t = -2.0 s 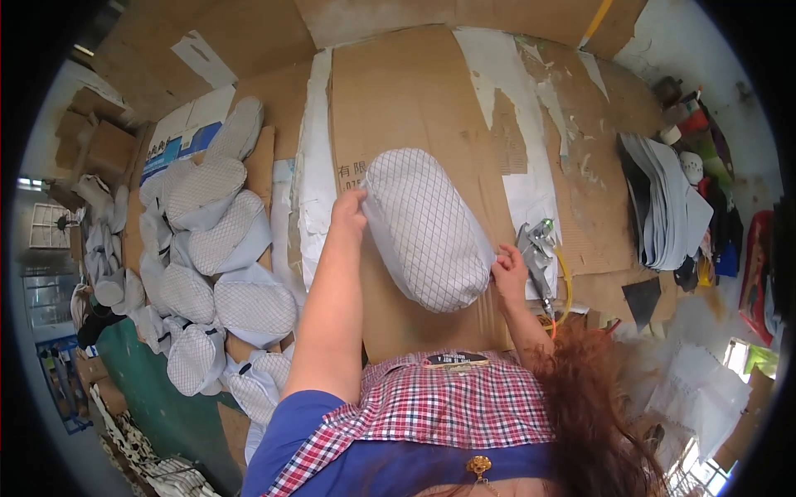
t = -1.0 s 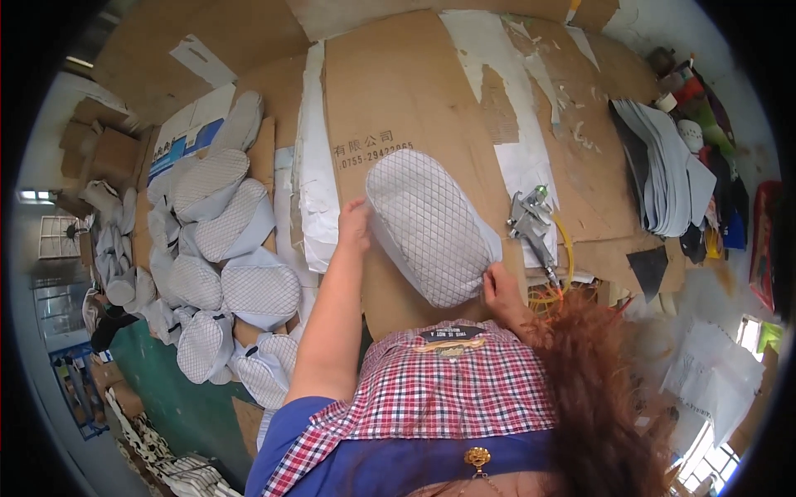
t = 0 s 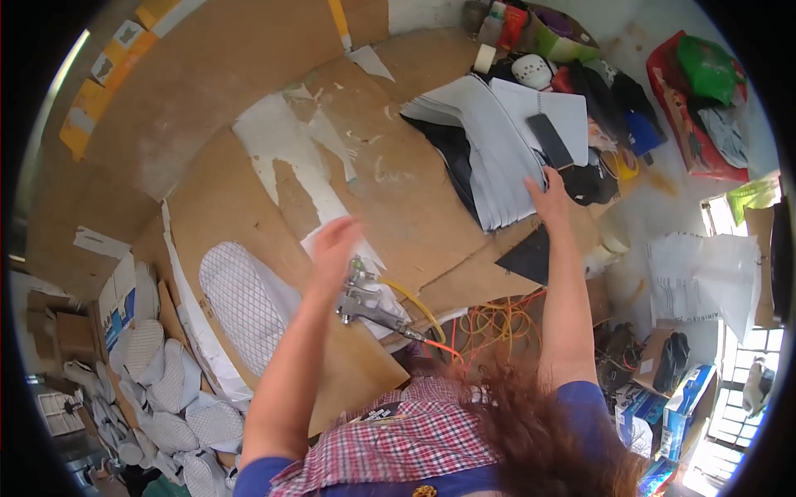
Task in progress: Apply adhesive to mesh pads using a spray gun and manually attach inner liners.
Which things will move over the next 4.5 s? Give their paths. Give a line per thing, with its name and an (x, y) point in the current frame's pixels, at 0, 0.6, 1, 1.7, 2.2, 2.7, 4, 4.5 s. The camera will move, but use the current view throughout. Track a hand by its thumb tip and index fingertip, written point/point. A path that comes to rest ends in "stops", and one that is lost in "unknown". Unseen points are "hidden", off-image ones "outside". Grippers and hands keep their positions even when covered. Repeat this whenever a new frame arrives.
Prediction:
metal spray gun: (363, 302) (363, 302) (363, 302) (363, 302) (363, 302) (363, 302) (354, 293) (353, 406)
nested stack of grey mesh covers: hidden hidden (436, 131) (150, 226) (213, 297) (253, 312) (252, 319) (252, 319)
left hand: (356, 231)/(356, 218) (502, 191)/(496, 197) (360, 71)/(385, 72) (117, 270)/(117, 247) (223, 356)/(228, 336) (281, 371)/(286, 357) (254, 275)/(229, 253) (298, 337)/(271, 309)
right hand: (525, 181)/(543, 169) (536, 177)/(550, 172) (556, 175)/(567, 173) (207, 138)/(204, 140) (259, 258)/(253, 255) (307, 310)/(313, 297) (376, 315)/(360, 287) (375, 420)/(353, 368)

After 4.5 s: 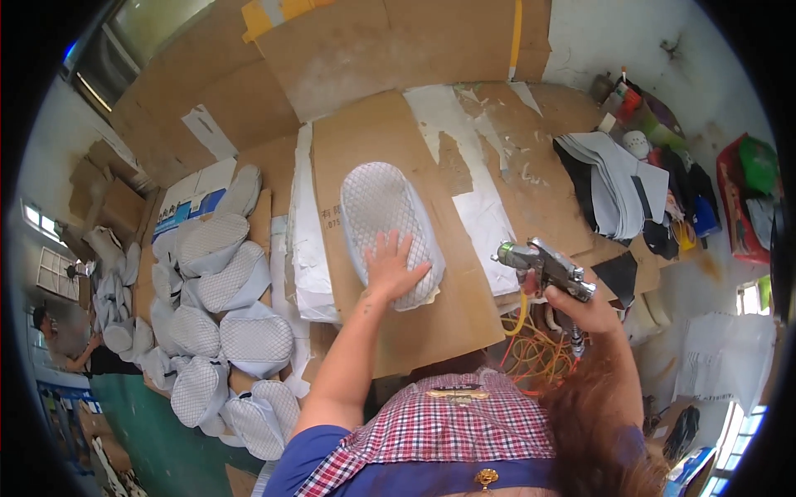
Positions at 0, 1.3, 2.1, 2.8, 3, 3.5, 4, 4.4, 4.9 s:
metal spray gun: (547, 266) (566, 443) (588, 410) (654, 301) (649, 268) (664, 282) (668, 288) (611, 257) (504, 248)
left hand: (426, 267)/(407, 237) (338, 367)/(340, 364) (336, 352)/(337, 348) (391, 293)/(391, 292) (393, 296)/(390, 293) (348, 341)/(343, 335) (343, 333)/(336, 328) (386, 282)/(385, 286) (368, 267)/(367, 264)
right hand: (545, 296)/(538, 251) (551, 476)/(569, 414) (574, 450)/(590, 374) (644, 340)/(638, 278) (641, 317)/(633, 247) (664, 317)/(650, 259) (666, 329)/(652, 277) (607, 278)/(596, 243) (455, 286)/(452, 267)

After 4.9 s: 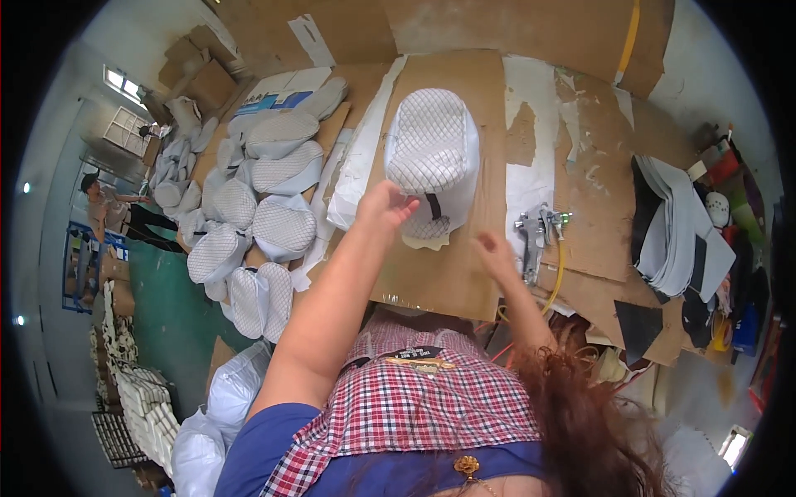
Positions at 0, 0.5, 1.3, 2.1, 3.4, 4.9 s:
metal spray gun: (539, 234) (539, 234) (539, 234) (539, 234) (539, 234) (479, 255)
nested stack of grey mesh covers: (438, 205) (430, 191) (433, 147) (345, 96) (442, 195) (437, 180)
grey mesh cover: (430, 139) (427, 130) (270, 51) hidden hidden hidden
left hand: (397, 187)/(397, 185) (380, 158)/(381, 160) (181, 36)/(180, 39) (256, 183)/(266, 181) (401, 233)/(406, 233) (463, 262)/(468, 222)
right hand: (475, 245)/(483, 227) (436, 199)/(435, 186) (482, 196)/(480, 183) (381, 52)/(375, 49) (456, 261)/(459, 257) (488, 292)/(523, 238)

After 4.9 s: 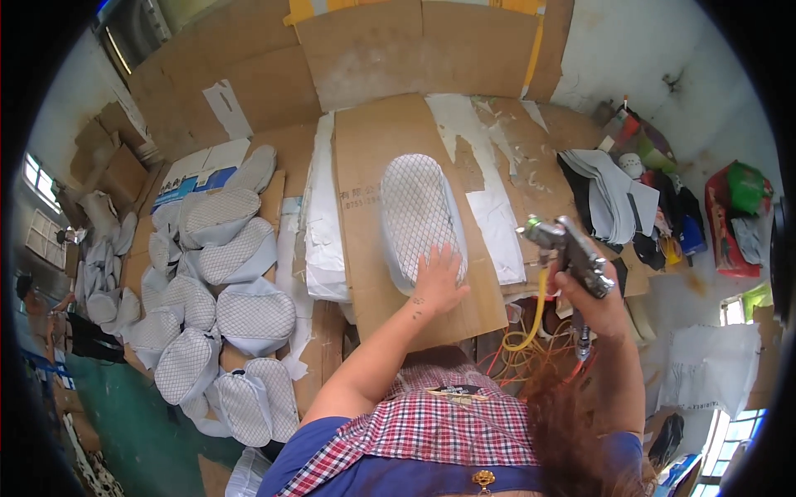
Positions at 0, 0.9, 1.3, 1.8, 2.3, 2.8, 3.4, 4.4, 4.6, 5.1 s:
metal spray gun: (568, 251) (616, 374) (604, 406) (621, 343) (636, 275) (565, 228) (507, 235) stops
nested stack of grey mesh covers: (422, 221) (422, 221) (422, 221) (422, 221) (422, 221) (422, 221) (412, 168) (439, 132) (403, 166) (372, 155)
grey mesh cover: hidden hidden hidden hidden hidden (430, 193) (403, 142) (108, 301) (109, 329) (170, 365)
left hand: (463, 289)/(454, 254) (335, 353)/(335, 348) (329, 352)/(330, 348) (362, 328)/(362, 323) (416, 281)/(413, 281) (408, 235)/(409, 234) (366, 162)/(372, 162) (81, 309)/(83, 302) (93, 346)/(92, 341) (186, 322)/(191, 321)
right hand: (560, 280)/(562, 237) (594, 411)/(607, 351) (588, 437)/(599, 375) (612, 379)/(613, 319) (628, 311)/(625, 257) (561, 240)/(562, 209) (443, 173)/(431, 168) (462, 81)/(441, 79) (448, 85)/(424, 86) (410, 60)/(389, 63)

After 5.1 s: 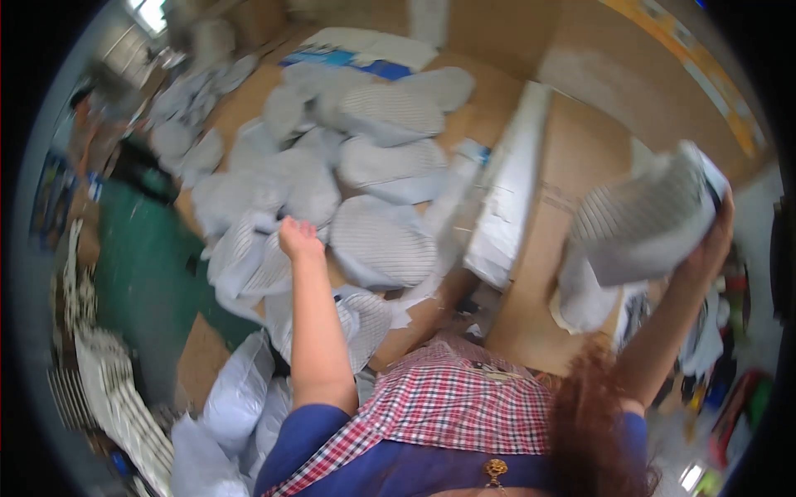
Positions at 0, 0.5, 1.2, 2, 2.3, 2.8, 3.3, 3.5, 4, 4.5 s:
metal spray gun: (632, 311) (632, 311) (632, 311) (632, 311) (632, 311) (632, 311) (639, 308) (672, 353) (674, 432) (653, 472)
nested stack of grey mesh covers: (649, 220) (702, 168) (598, 267) (603, 265) (583, 272) (565, 263) (591, 272) stops
left hand: (294, 215)/(297, 215) (662, 150)/(671, 138) (553, 272)/(557, 273) (563, 249)/(566, 253) (531, 282)/(531, 282) (517, 276)/(514, 272) (586, 330)/(598, 298) (588, 330)/(598, 297) (570, 355)/(590, 331) (488, 349)/(488, 344)
right hand: (723, 193)/(711, 175) (751, 184)/(749, 173) (592, 324)/(588, 314) (583, 323)/(582, 317) (560, 336)/(556, 326) (560, 327)/(560, 321) (626, 322)/(644, 305) (659, 358)/(678, 336) (654, 442)/(679, 409) (630, 483)/(654, 454)

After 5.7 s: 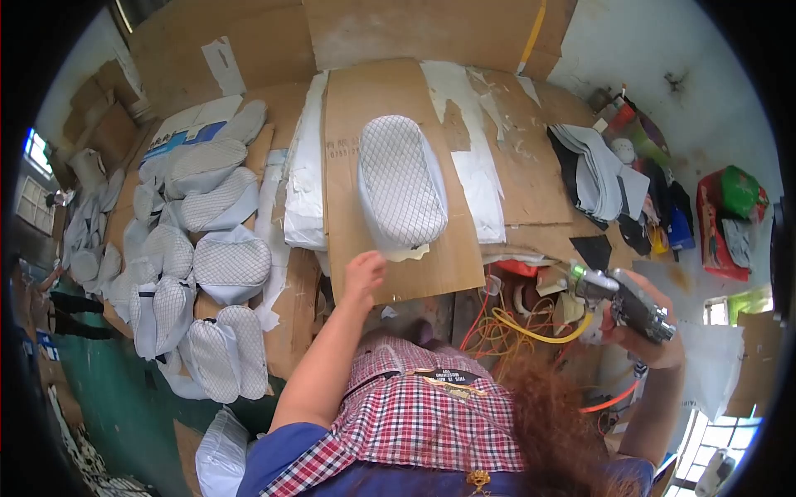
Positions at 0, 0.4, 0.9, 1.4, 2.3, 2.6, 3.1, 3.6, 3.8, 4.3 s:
metal spray gun: (622, 298) (631, 240) (569, 223) (486, 180) hidden hidden (478, 191) stops
nested stack of grey mesh covers: (402, 184) (403, 180) (390, 102) (313, 82) (297, 93) (443, 122) (397, 103) (378, 74) (401, 154) (397, 191)
grey mesh cover: hidden hidden hidden hidden hidden (167, 135) (155, 213) stops
left hand: (380, 259)/(378, 256) (395, 228)/(390, 231) (342, 72)/(341, 72) (270, 26)/(271, 26) (184, 114)/(188, 111) (113, 167)/(117, 161) (243, 204)/(251, 202) (310, 84)/(330, 66) (339, 171)/(362, 162) (371, 246)/(376, 244)
right hand: (613, 333)/(615, 270) (627, 275)/(618, 218) (562, 241)/(560, 214) (475, 189)/(488, 166) (413, 57)/(401, 61) (434, 48)/(423, 55) (403, 22)/(392, 26) (452, 35)/(436, 35) (464, 151)/(452, 147) (434, 228)/(437, 223)

